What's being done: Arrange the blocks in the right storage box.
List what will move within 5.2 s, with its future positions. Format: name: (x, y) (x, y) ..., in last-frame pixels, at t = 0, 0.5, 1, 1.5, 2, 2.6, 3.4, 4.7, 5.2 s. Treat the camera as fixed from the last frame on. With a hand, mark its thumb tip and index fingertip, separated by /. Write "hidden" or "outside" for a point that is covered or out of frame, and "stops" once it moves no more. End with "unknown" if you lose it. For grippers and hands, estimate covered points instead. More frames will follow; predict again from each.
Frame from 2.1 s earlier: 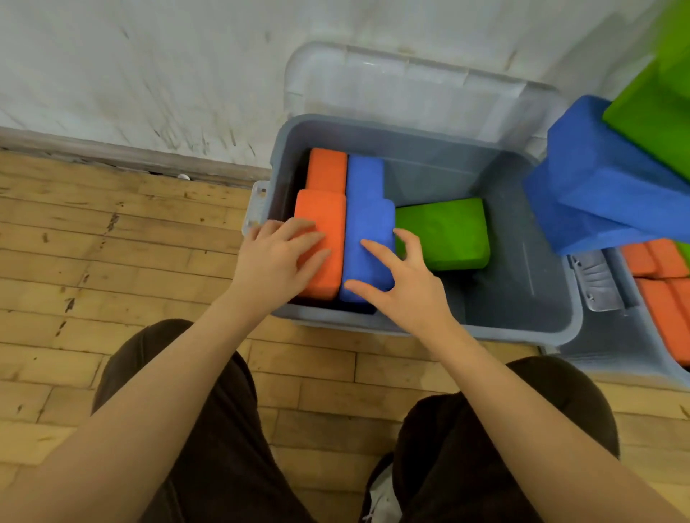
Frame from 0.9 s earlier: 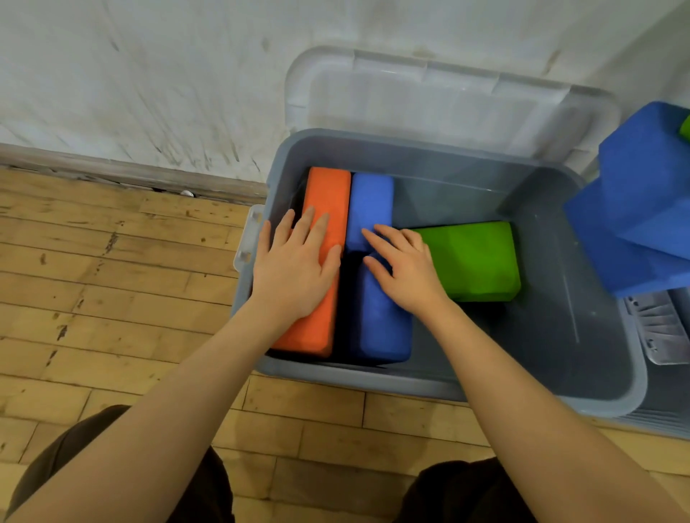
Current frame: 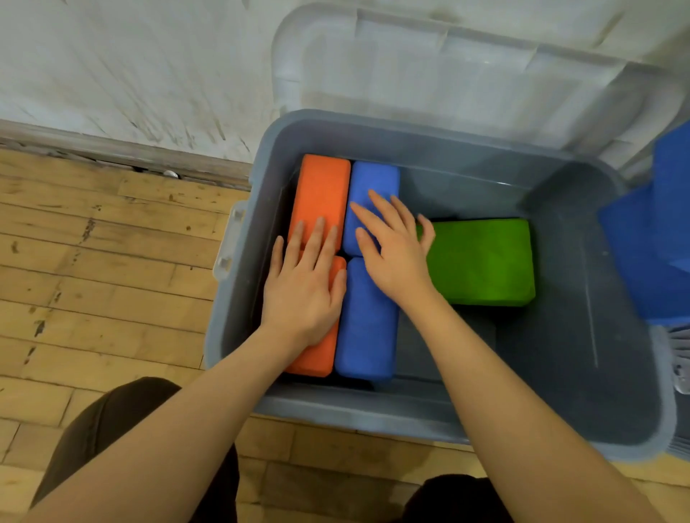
orange foam block: (316, 321) (305, 320) (301, 313) stops
green foam block: (478, 262) (478, 262) (478, 262) (478, 260) (460, 244) (444, 238) (424, 228) hidden (426, 271)
left hand: (340, 266)/(328, 226) (324, 262)/(311, 219) (334, 264)/(318, 224) (466, 278)/(454, 254) (469, 292)/(472, 249) (400, 259)/(388, 230) (396, 254)/(384, 210) unknown
right hand: (359, 225)/(354, 203) (341, 217)/(341, 192) (365, 217)/(365, 190) (486, 284)/(509, 250) (493, 289)/(520, 238) (445, 276)/(463, 227) (414, 273)/(419, 223) unknown

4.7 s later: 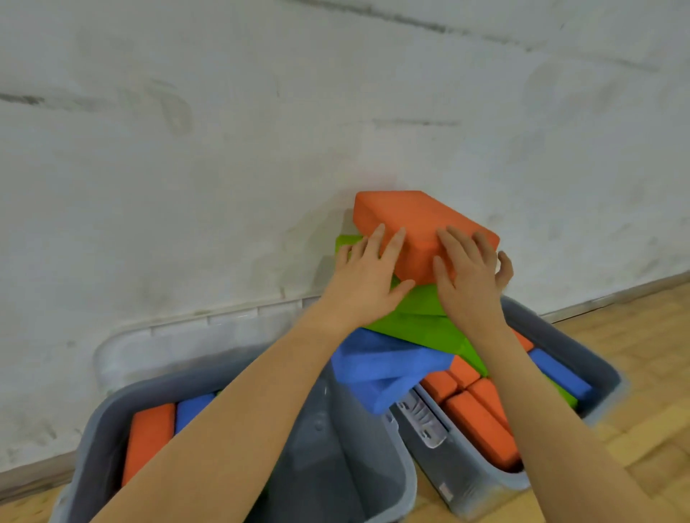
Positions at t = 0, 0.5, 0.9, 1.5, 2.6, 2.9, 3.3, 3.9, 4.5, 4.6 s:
orange foam block: (423, 232) (402, 226) (382, 234) (277, 251) outside outside (64, 434) (77, 440) (232, 480) (219, 482)
green foam block: (410, 295) (410, 295) (410, 295) (409, 277) (217, 291) (168, 365) (196, 405) (217, 406) (316, 433) (306, 439)
left hand: (411, 277)/(399, 222) (396, 275)/(379, 233) (363, 300)/(368, 232) (278, 282)/(265, 244) (38, 345)/(18, 316) (13, 428)/(4, 401) (103, 434)/(87, 411) (119, 436)/(109, 398) (257, 439)/(238, 413) (250, 453)/(230, 429)
right hand: (437, 256)/(440, 231) (423, 263)/(434, 230) (399, 260)/(416, 227) (337, 278)/(349, 244) (141, 316)/(169, 246) (130, 407)/(158, 348) (168, 435)/(196, 392) (187, 432)/(212, 380) (307, 464)/(311, 421) (297, 477)/(304, 433)

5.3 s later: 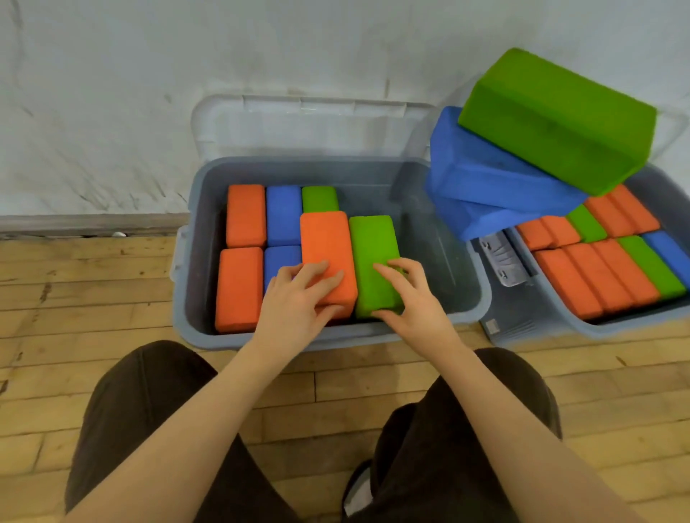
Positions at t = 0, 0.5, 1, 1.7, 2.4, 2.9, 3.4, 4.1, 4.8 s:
orange foam block: (328, 260) (328, 282) (330, 283) (335, 289) stops
green foam block: (376, 263) (367, 277) (366, 276) (369, 289) stops
green foam block: (557, 121) (557, 121) (557, 121) (557, 121) (557, 121) (539, 109) (567, 44) (444, 49) (379, 161)
blue foam block: (499, 169) (499, 169) (499, 169) (499, 169) (499, 169) (499, 169) (499, 169) (499, 169) (519, 151)
left hand: (340, 307)/(339, 277) (331, 296)/(327, 283) (339, 281)/(329, 245) (328, 266)/(324, 241) (496, 135)/(490, 103) (578, 157)/(562, 124) (642, 100)/(652, 8) (512, 85)/outside (416, 198)/(408, 132)
right hand: (374, 313)/(375, 272) (359, 304)/(357, 283) (347, 284)/(357, 249) (356, 274)/(358, 249) (566, 134)/(591, 102) (599, 152)/(629, 111) outside (582, 65)/outside (460, 174)/(457, 136)

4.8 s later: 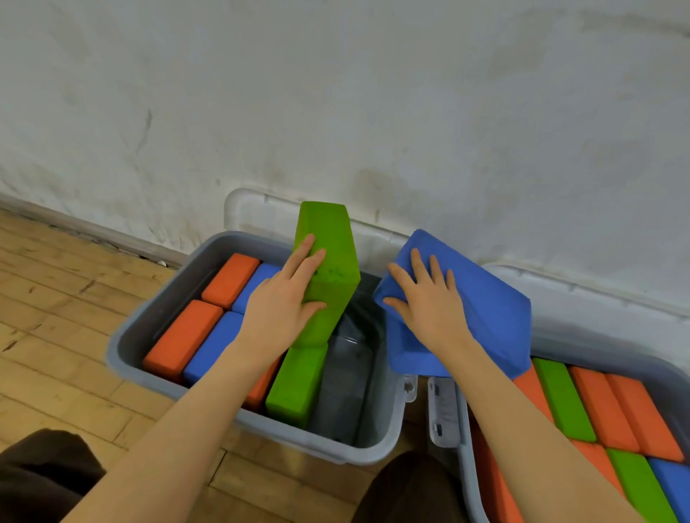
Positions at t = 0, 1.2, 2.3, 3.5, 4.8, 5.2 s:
green foam block: (325, 270) (267, 310) (325, 265) (322, 306) stops
blue foam block: (458, 302) (309, 313) (362, 266) (353, 317) (351, 316) (344, 317)
left hand: (321, 309)/(321, 253) (262, 347)/(267, 270) (324, 295)/(329, 239) (317, 332)/(324, 320) (318, 340)/(322, 318) (313, 331)/(319, 306)
right hand: (388, 303)/(395, 270) (285, 330)/(306, 284) (341, 291)/(357, 255) (339, 345)/(349, 324) (342, 322)/(350, 308) (330, 314)/(338, 293)

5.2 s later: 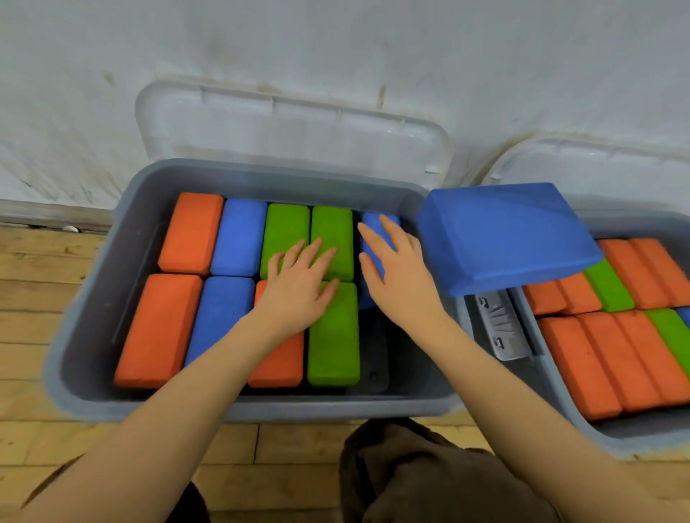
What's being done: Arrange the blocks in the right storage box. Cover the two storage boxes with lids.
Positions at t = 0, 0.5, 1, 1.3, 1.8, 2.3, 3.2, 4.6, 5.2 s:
blue foam block: (509, 237) (504, 234) (489, 226) (422, 186) (322, 218) (376, 231) (396, 324) (378, 342) (379, 331)
left hand: (340, 277)/(333, 242) (463, 301)/(454, 220) (451, 257)/(455, 208) (420, 195)/(430, 150) (312, 227)/(292, 153) (367, 262)/(363, 176) (397, 366)/(381, 338) (345, 291)/(339, 276) (327, 268)/(326, 246)
right hand: (362, 251)/(362, 221) (486, 269)/(485, 235) (471, 256)/(467, 227) (445, 213)/(447, 175) (333, 245)/(337, 186) (391, 266)/(398, 187) (406, 384)/(409, 356) (364, 283)/(367, 268) (372, 278)/(375, 260)

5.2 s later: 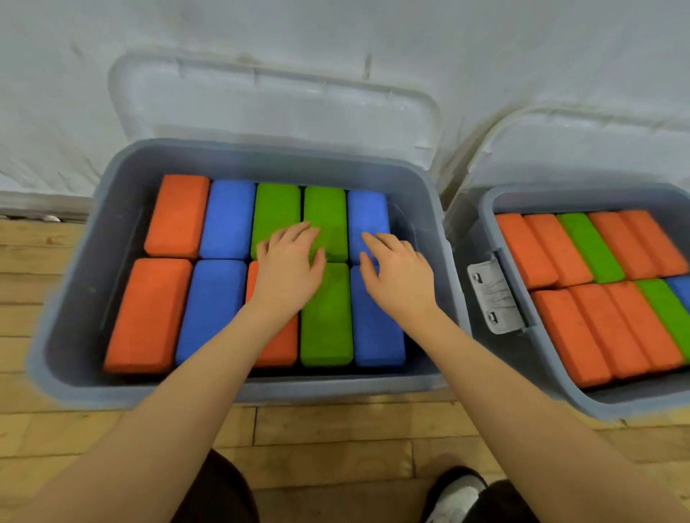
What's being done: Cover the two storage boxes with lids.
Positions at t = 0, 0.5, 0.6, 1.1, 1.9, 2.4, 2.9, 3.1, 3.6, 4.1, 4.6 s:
white plastic box lid: (276, 106) (276, 106) (276, 106) (286, 116) (295, 53) (251, 84) (202, 119) (221, 173) (271, 252) (258, 266) (254, 267)
left hand: (318, 246)/(316, 224) (345, 111)/(334, 79) (356, 106)/(344, 71) (355, 93)/(347, 90) outside (338, 44)/(328, 27) (405, 92)/(381, 78) (409, 222)/(388, 185) (378, 366)/(373, 333) (362, 397)/(353, 370) (399, 308)/(389, 270)
right hand: (364, 255)/(367, 237) (408, 122)/(417, 93) (407, 120)/(423, 81) (414, 111)/(412, 97) outside (478, 71)/(469, 43) (497, 112)/(499, 94) (480, 223)/(478, 187) (425, 360)/(426, 333) (401, 384)/(405, 362) (440, 301)/(454, 265)

